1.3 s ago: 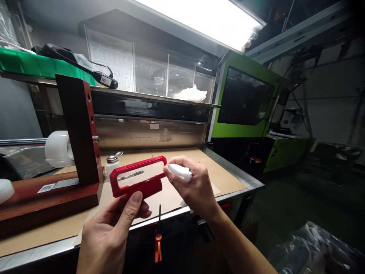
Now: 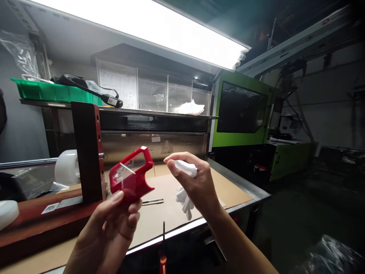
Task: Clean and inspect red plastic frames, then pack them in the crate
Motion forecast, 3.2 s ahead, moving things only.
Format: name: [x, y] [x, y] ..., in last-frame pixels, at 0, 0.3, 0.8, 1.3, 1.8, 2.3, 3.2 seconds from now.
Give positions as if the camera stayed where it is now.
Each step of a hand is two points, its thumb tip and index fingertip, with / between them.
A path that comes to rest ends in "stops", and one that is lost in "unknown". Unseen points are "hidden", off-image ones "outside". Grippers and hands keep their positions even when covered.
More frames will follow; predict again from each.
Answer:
red plastic frame with clear window: [132, 176] [123, 182] [128, 183] [146, 150] [161, 84] [170, 36] [136, 11]
white wiping cloth: [185, 183] [177, 188] [173, 189] [168, 217] [165, 180] [164, 159] [194, 127]
left hand: [124, 195]/[129, 189] [121, 201]/[120, 195] [123, 204]/[121, 196] unknown
right hand: [166, 168]/[163, 167] [153, 160]/[152, 166] [141, 183]/[141, 178] [154, 157]/[165, 166] [155, 116]/[170, 130] [158, 87]/[174, 108] [203, 70]/[207, 96]

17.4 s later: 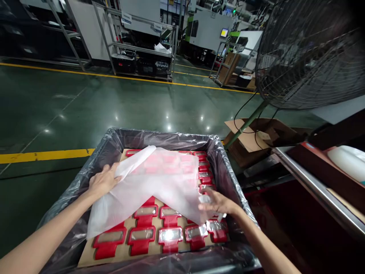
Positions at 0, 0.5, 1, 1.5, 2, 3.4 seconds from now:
white wiping cloth: [221, 216] [227, 174] [250, 191] [219, 223] [221, 224] [214, 225]
white foam sheet: [153, 186] [158, 172] [152, 165] [162, 185] [161, 201] [159, 189]
left hand: [125, 169]/[122, 163] [120, 150]/[119, 146] unknown
right hand: [202, 204]/[202, 193] [218, 158]/[219, 157] [245, 191]/[244, 188] [224, 225]/[221, 222] [225, 236]/[219, 224] [214, 228]/[209, 225]

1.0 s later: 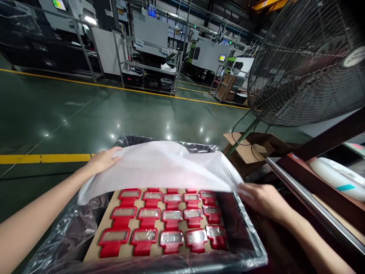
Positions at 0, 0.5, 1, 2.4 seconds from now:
white wiping cloth: [244, 193] [218, 228] [220, 229] [213, 230]
white foam sheet: [160, 167] [165, 189] [164, 203] [161, 194]
right hand: [240, 192]/[240, 191] [223, 229]/[220, 227] [223, 241]/[218, 230] [213, 233]/[209, 231]

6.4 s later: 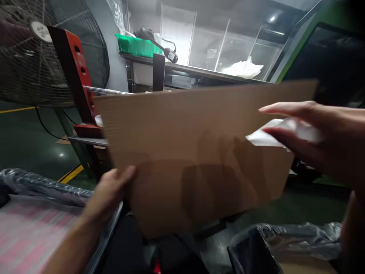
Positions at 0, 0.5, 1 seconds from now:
white wiping cloth: hidden [201, 192] [149, 213]
brown cardboard sheet: [202, 156] [3, 243] outside

